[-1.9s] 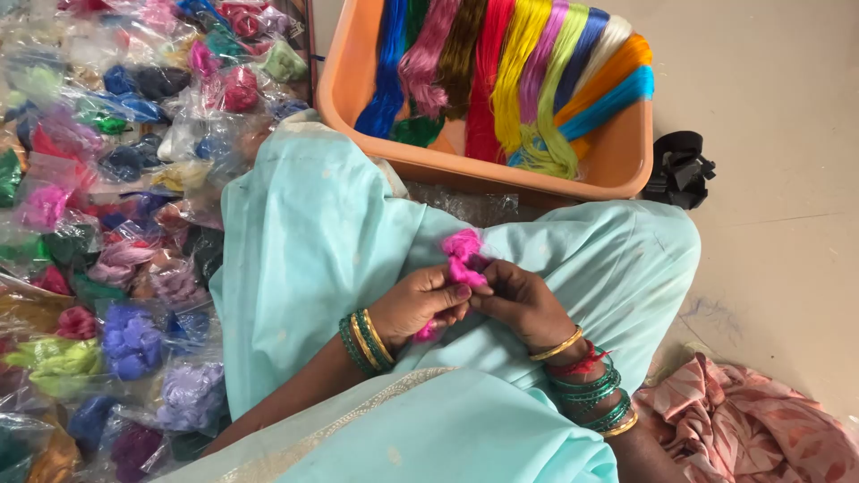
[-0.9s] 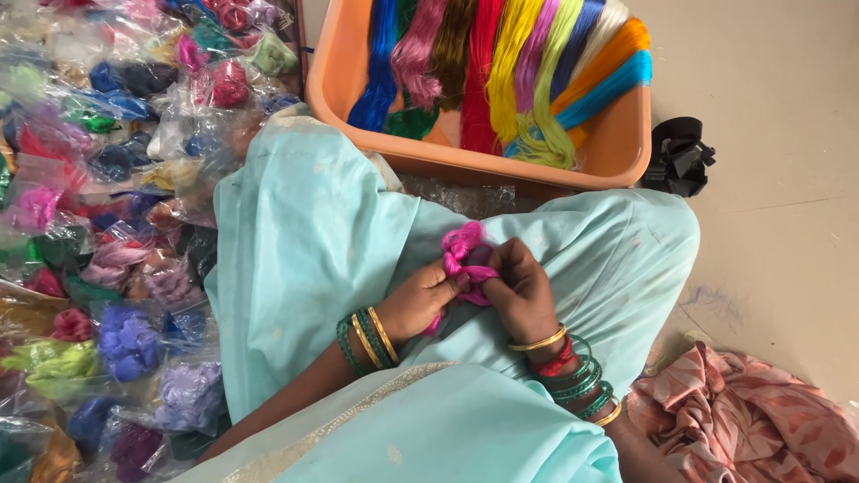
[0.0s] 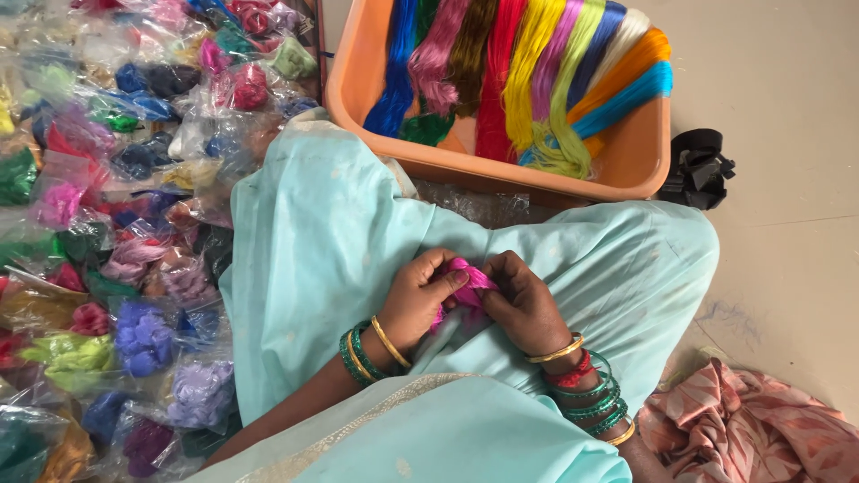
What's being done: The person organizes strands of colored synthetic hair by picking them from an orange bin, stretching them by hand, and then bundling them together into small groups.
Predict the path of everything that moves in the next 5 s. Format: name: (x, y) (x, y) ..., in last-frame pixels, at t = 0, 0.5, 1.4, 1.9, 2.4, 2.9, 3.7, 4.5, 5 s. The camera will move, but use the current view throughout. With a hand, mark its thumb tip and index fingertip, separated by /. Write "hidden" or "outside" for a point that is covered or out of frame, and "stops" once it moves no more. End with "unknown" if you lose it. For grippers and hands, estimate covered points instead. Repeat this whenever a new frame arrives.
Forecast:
magenta hair bundle: (464, 282) (468, 288) (474, 275) (484, 266) (457, 273) (479, 255) (756, 353) (705, 368) (675, 376)
left hand: (465, 277)/(466, 271) (461, 274)/(468, 272) (464, 269)/(467, 253) (454, 269)/(456, 252) (440, 245)/(447, 247) (481, 212)/(474, 209) (463, 210)/(460, 206) (447, 192)/(443, 187) (464, 207)/(465, 202)
right hand: (484, 297)/(481, 276) (490, 286)/(497, 274) (475, 292)/(489, 269) (520, 269)/(518, 259) (483, 297)/(489, 289) (483, 291)/(482, 271) (731, 342)/(721, 332) (645, 396)/(656, 392) (652, 378)/(663, 365)

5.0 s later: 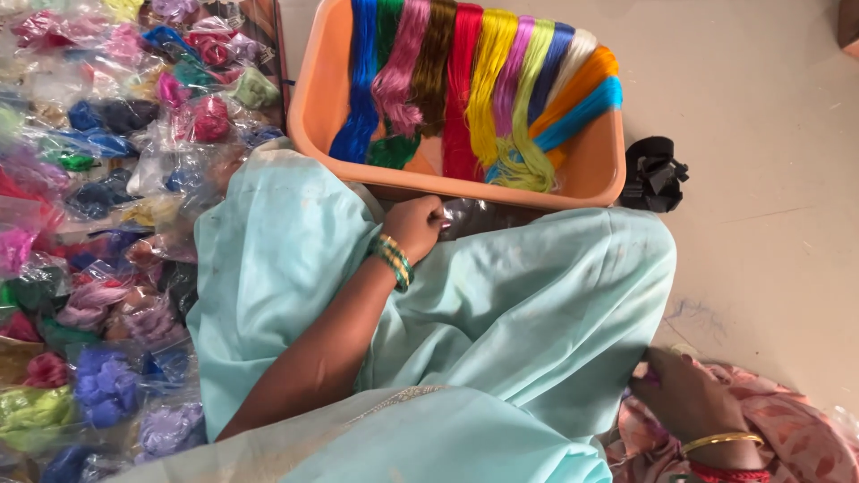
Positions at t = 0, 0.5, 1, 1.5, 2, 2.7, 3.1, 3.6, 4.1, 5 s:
magenta hair bundle: (651, 377) (555, 276) (541, 338) hidden hidden hidden (538, 322) (538, 336) (531, 342) (514, 263)
small clear plastic bag: hidden hidden hidden hidden hidden (483, 217) (482, 243) (503, 252) (508, 269) (492, 245)
small clear plastic bag: (467, 216) (468, 216) (487, 302) (464, 314) (441, 326) (441, 326) (441, 326) hidden hidden hidden
left hand: (437, 224)/(438, 219) (433, 216)/(427, 218) (402, 206)/(404, 206) (446, 280)/(444, 282) (453, 219)/(435, 201) (457, 218)/(462, 214) (430, 211)/(431, 213) (489, 279)/(473, 253) (487, 303)/(494, 254) (509, 312)/(523, 285)
right hand: (629, 381)/(639, 366) (525, 279)/(540, 233) (520, 309)/(518, 314) (477, 313)/(482, 286) (479, 321)/(484, 311) (479, 319)/(481, 304) (534, 282)/(538, 251) (544, 288)/(532, 292) (528, 299)/(517, 310) (522, 267)/(541, 264)

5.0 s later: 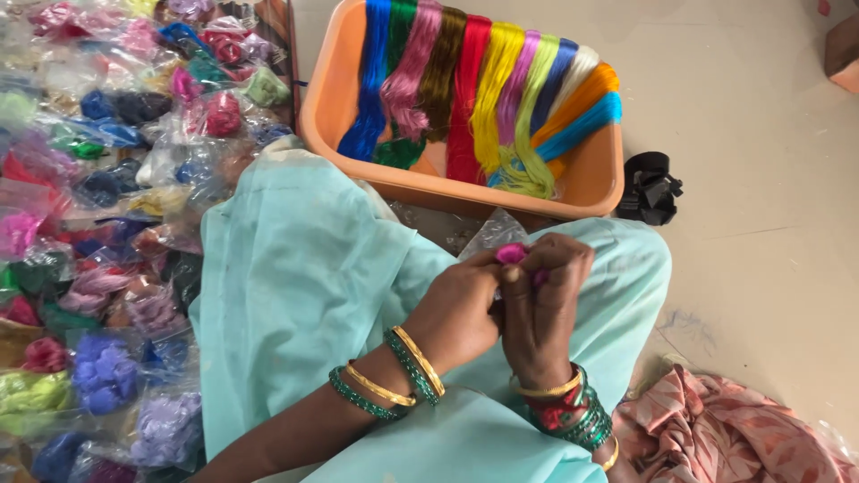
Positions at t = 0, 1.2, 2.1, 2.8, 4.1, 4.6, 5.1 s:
magenta hair bundle: (515, 258) (458, 308) (491, 329) (498, 338) (460, 356) hidden hidden
small clear plastic bag: (494, 241) (501, 317) (506, 329) (502, 325) (462, 347) hidden hidden
left hand: (508, 308)/(521, 282) (482, 350)/(485, 228) (493, 327)/(492, 294) (490, 316)/(482, 288) (445, 333)/(457, 314) unknown
right hand: (523, 262)/(542, 259) (505, 361)/(481, 316) (531, 366)/(511, 342) (530, 351)/(542, 338) (503, 329)/(497, 318) (480, 207)/(476, 174) (478, 202)/(478, 190)

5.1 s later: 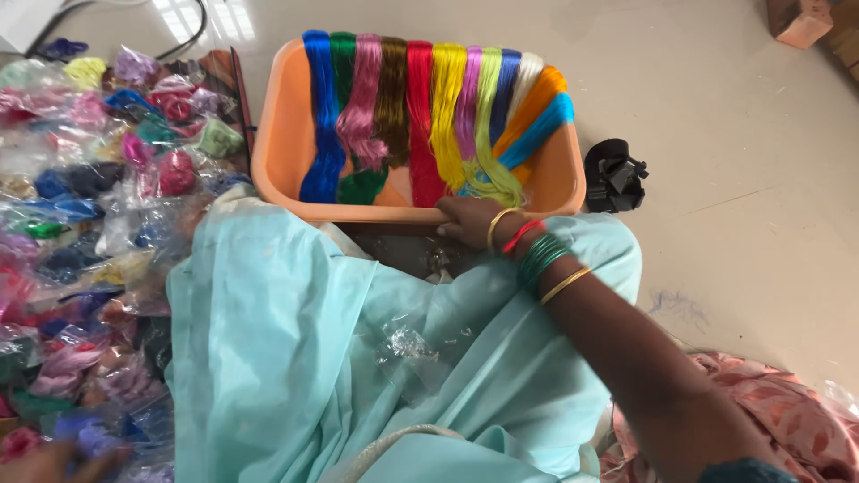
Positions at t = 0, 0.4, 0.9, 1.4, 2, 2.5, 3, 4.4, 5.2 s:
turquoise hair strand: (537, 133) (537, 133) (530, 133) (531, 147) (535, 149) (548, 130) (497, 152) (526, 322) (587, 291)
left hand: (123, 429)/(95, 410) (295, 229)/(284, 210) (326, 206)/(317, 186) (326, 204)/(316, 185) (323, 209)/(313, 188) (320, 206)/(309, 191) (432, 219)/(411, 153) (472, 341)/(461, 302) (400, 252)/(431, 226)
right hand: (445, 225)/(444, 214) (541, 161)/(552, 132) (552, 136)/(542, 100) (560, 136)/(555, 119) (592, 113)/(577, 128) (597, 112)/(601, 101) (545, 182)/(534, 173) (491, 344)/(482, 295) (588, 305)/(574, 301)

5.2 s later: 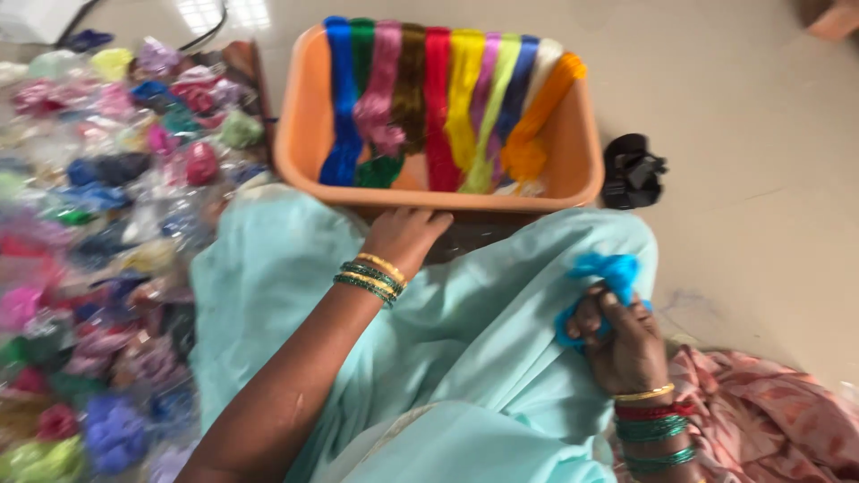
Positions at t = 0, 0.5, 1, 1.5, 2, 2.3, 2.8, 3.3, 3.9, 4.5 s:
turquoise hair strand: (604, 282) (546, 310) (573, 286) (519, 297) (529, 303) (529, 308) (509, 297) (535, 315) (539, 318) (476, 312)
left hand: (418, 240)/(450, 216) (543, 331)/(540, 294) (450, 292)/(448, 274) (456, 311)/(444, 292) (415, 297)/(406, 291) (459, 332)/(447, 319) (345, 291)/(334, 283) (435, 345)/(426, 330) (412, 323)/(401, 316) (364, 333)/(355, 323)
right hand: (605, 295)/(591, 291) (564, 332)/(553, 318) (722, 305)/(698, 288) (524, 309)/(499, 269) (719, 307)/(707, 272) (496, 342)/(494, 267) (718, 310)/(696, 289) (453, 354)/(447, 275) (728, 315)/(725, 277) (612, 323)/(583, 298)

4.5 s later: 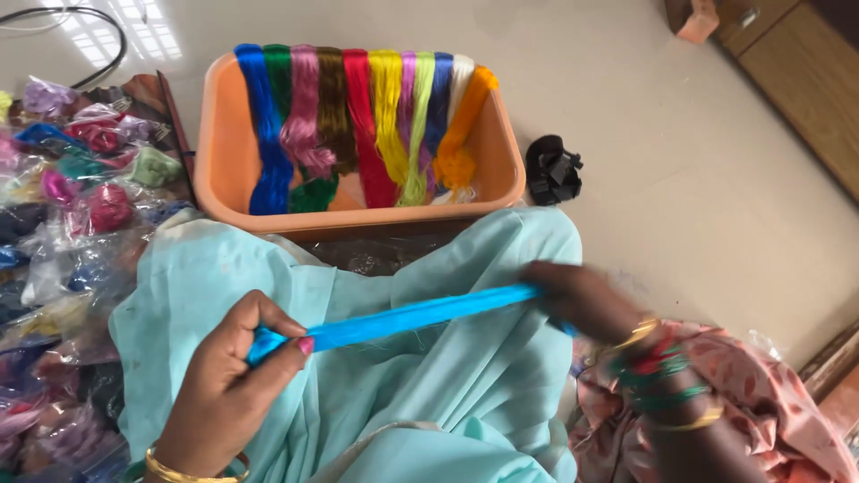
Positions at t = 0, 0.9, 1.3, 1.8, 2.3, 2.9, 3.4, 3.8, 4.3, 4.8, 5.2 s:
turquoise hair strand: (423, 313) (411, 302) (420, 301) (408, 300) (426, 303) (413, 292) (451, 294) (275, 214) (556, 222) (410, 319) (346, 331)
left hand: (309, 350)/(298, 342) (284, 342)/(270, 333) (285, 336)/(275, 327) (277, 339)/(266, 325) (298, 326)/(288, 318) (255, 338)/(243, 330) (370, 334)/(358, 314) (253, 334)/(272, 163) (345, 345)/(337, 343) (231, 375)/(210, 367) (484, 297)/(493, 265)
right hand: (551, 303)/(523, 284) (547, 285)/(526, 265) (625, 263)/(612, 233) (501, 297)/(472, 278) (613, 252)/(600, 220) (590, 266)/(557, 252) (496, 314)/(478, 222) (317, 253)/(293, 260) (708, 137)/(689, 130) (555, 299)/(553, 275) (550, 310)/(552, 283)

